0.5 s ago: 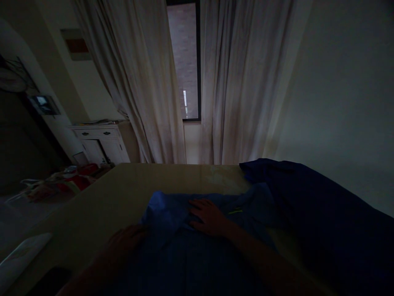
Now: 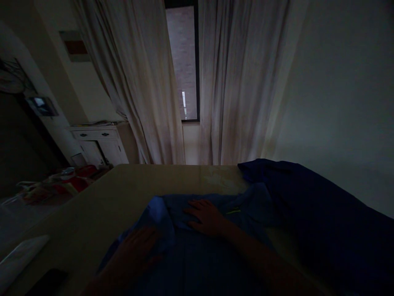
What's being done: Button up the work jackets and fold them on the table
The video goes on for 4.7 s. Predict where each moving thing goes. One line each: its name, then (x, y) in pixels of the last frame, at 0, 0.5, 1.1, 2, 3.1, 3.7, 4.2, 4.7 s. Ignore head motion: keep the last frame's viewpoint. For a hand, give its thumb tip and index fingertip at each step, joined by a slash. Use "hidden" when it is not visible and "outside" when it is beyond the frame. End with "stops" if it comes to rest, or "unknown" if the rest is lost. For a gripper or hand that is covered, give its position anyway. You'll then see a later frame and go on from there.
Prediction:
light blue work jacket with yellow stripes: (191, 248) (189, 250) (192, 250) (199, 249) (184, 249) (191, 262) (193, 273) (198, 280)
left hand: (155, 249)/(159, 237) (130, 235)/(136, 227) (161, 215)/(162, 200) (195, 210)/(195, 199) (217, 235)/(226, 218) (207, 223)/(219, 214) (162, 226)/(158, 223) (171, 245)/(173, 225)
right hand: (188, 225)/(183, 210) (188, 225)/(183, 210) (188, 226)/(183, 211) (253, 197)/(242, 186) (247, 244)/(238, 234) (242, 247)/(235, 235) (240, 248)/(235, 237) (240, 249)/(236, 238)

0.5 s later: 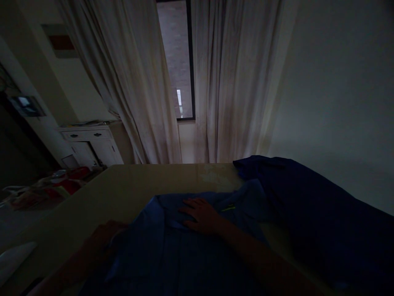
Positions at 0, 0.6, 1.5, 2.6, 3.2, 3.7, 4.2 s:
light blue work jacket with yellow stripes: (185, 248) (187, 248) (195, 246) (179, 248) (187, 260) (188, 271) (193, 277)
left hand: (124, 236)/(130, 228) (156, 215)/(157, 200) (191, 208)/(190, 198) (213, 232)/(221, 215) (202, 221)/(215, 211) (157, 226)/(153, 223) (166, 244)/(168, 224)
right hand: (183, 224)/(179, 209) (184, 224)/(179, 209) (247, 193)/(238, 182) (241, 239)/(233, 230) (237, 243)/(230, 231) (235, 244)/(231, 234) (235, 245)/(231, 234)

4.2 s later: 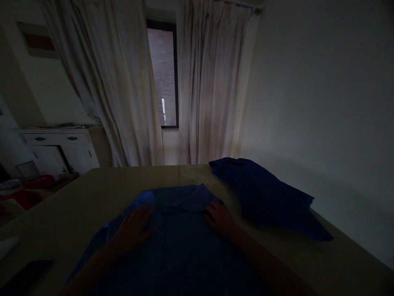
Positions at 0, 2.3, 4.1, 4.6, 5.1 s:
light blue work jacket with yellow stripes: (175, 243) (167, 211) (177, 255) (168, 262) (168, 264)
left hand: (154, 223)/(155, 210) (116, 188)/(114, 182) (130, 228)/(136, 223) unknown
right hand: (206, 216)/(203, 211) (223, 169)/(222, 168) (211, 209)/(210, 207) (250, 276)/(246, 278) (209, 262)/(202, 242)

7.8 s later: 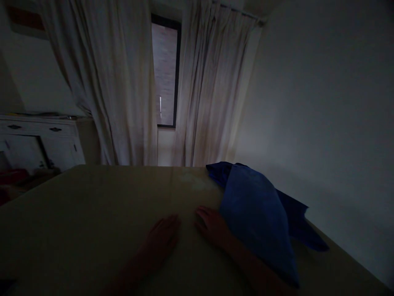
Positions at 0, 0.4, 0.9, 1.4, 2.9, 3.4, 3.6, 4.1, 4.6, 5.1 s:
light blue work jacket with yellow stripes: (257, 215) (257, 215) (257, 215) (257, 215) hidden (228, 197) (163, 150) (115, 212) (98, 203) (84, 208)
dark blue work jacket with yellow stripes: (294, 214) (294, 214) (294, 214) (294, 214) (294, 214) (294, 214) (294, 214) (294, 214) (294, 214) (244, 182)
left hand: (178, 233)/(182, 219) (178, 232)/(181, 219) (178, 232)/(182, 219) (177, 231)/(180, 212) (178, 234)/(182, 220) (179, 232)/(182, 219) (179, 232)/(182, 219) (177, 232)/(178, 230) (145, 199)/(141, 197) (151, 214)/(153, 206)

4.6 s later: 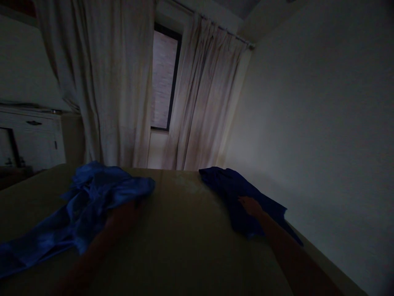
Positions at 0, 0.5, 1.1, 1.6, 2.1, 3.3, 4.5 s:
light blue work jacket with yellow stripes: (89, 206) (72, 212) stops
dark blue work jacket with yellow stripes: (246, 199) (220, 178) (181, 147) (182, 190) (187, 209) (165, 166) (67, 199)
left hand: (141, 202)/(135, 200) (145, 218)/(147, 210) (143, 217)/(144, 209) (143, 217)/(147, 212) (143, 216)/(147, 212) (143, 216)/(146, 210) (113, 207)/(102, 193)

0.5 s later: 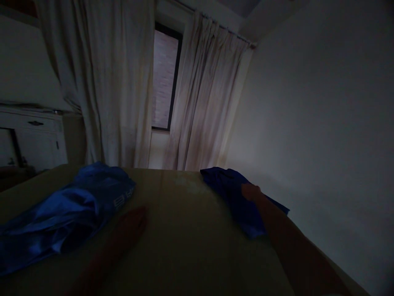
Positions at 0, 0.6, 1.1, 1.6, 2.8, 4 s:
dark blue work jacket with yellow stripes: (237, 186) (183, 148) (184, 191) (189, 210) (167, 167) (69, 201)
left hand: (147, 219)/(149, 211) (145, 218)/(146, 210) (145, 218)/(149, 213) (145, 217)/(149, 213) (145, 217)/(148, 211) (115, 208)/(104, 195)

